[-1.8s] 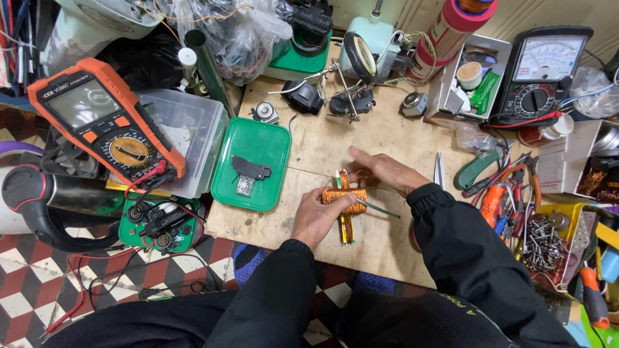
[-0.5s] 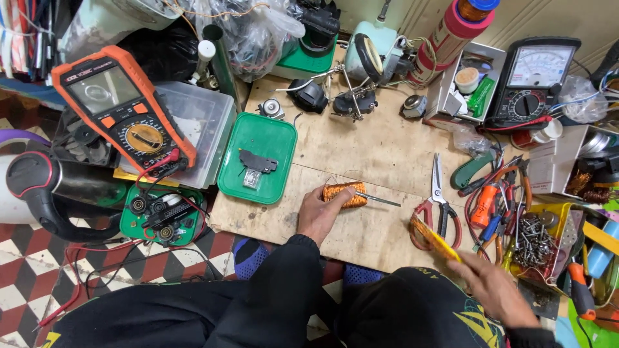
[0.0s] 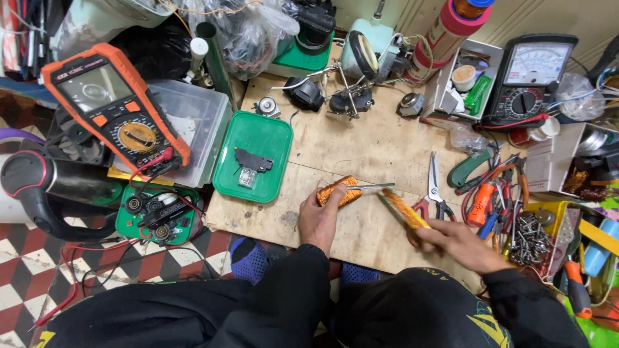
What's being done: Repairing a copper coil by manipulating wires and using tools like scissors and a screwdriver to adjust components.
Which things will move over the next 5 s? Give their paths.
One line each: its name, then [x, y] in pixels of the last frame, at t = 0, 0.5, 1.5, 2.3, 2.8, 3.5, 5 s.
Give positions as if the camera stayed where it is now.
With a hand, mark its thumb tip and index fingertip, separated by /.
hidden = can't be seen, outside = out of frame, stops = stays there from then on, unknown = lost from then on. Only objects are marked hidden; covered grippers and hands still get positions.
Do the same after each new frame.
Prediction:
yellow stick shuttle wound with copper wire: [406, 212] [414, 187] [423, 222] stops
left hand: [347, 187]/[322, 189] [344, 185]/[320, 190] [344, 181]/[310, 182] [340, 191]/[319, 182] [340, 191]/[332, 186] [340, 186]/[332, 178] [333, 182]/[336, 172]
right hand: [417, 231]/[412, 242] [418, 205]/[425, 195] [359, 213]/[358, 202] [387, 241]/[381, 231] [374, 231]/[367, 220] [350, 208]/[341, 210] [357, 218]/[361, 225]

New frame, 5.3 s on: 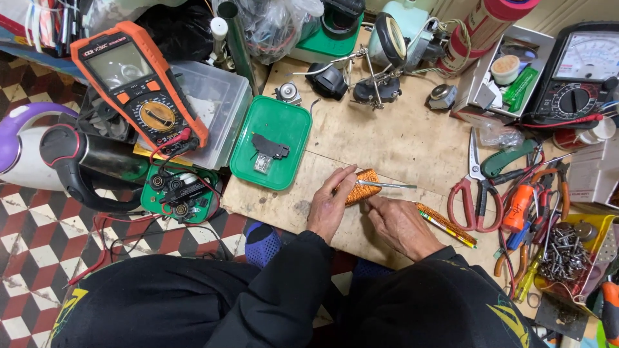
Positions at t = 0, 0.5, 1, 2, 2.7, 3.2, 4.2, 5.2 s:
left hand: [353, 174]/[354, 164] [361, 179]/[350, 163] [359, 177]/[355, 167] [351, 173]/[354, 168] [356, 176]/[354, 167] [364, 185]/[352, 164] [370, 192]/[357, 169] [368, 194]/[356, 170]
right hand: [374, 212]/[378, 218] [374, 211]/[376, 217] [373, 211]/[376, 217] [373, 209]/[371, 215] [372, 209]/[372, 215] [372, 210]/[375, 216] [377, 196]/[378, 197] [378, 175]/[379, 181]

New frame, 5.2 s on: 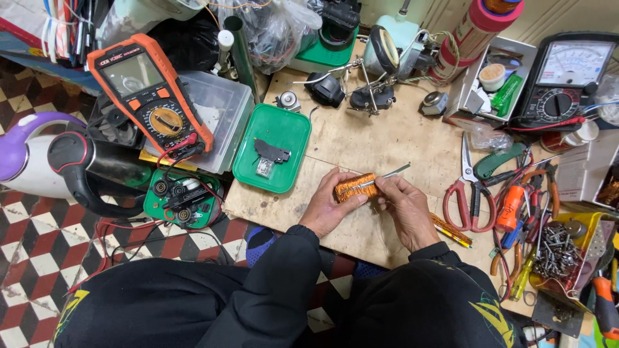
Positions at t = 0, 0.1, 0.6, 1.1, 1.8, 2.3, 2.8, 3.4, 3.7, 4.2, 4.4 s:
left hand: [367, 197]/[355, 175] [368, 197]/[356, 175] [373, 193]/[358, 175] [381, 194]/[366, 174] [363, 201]/[359, 181] unknown
right hand: [377, 179]/[378, 184] [388, 177]/[383, 181] [398, 210]/[395, 209] [404, 220]/[399, 232] unknown

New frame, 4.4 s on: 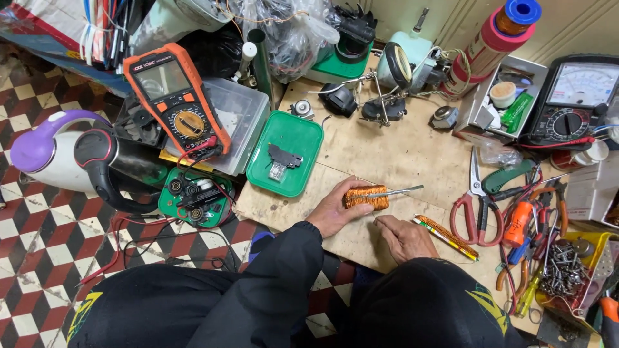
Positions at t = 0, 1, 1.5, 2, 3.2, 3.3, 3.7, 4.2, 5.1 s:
right hand: [383, 228]/[375, 220] [387, 206]/[384, 207] [386, 201]/[381, 203] [386, 224]/[381, 220] [387, 208]/[382, 205] [387, 200]/[381, 200] [386, 185]/[382, 186] [386, 183]/[381, 186] [383, 180]/[379, 182]

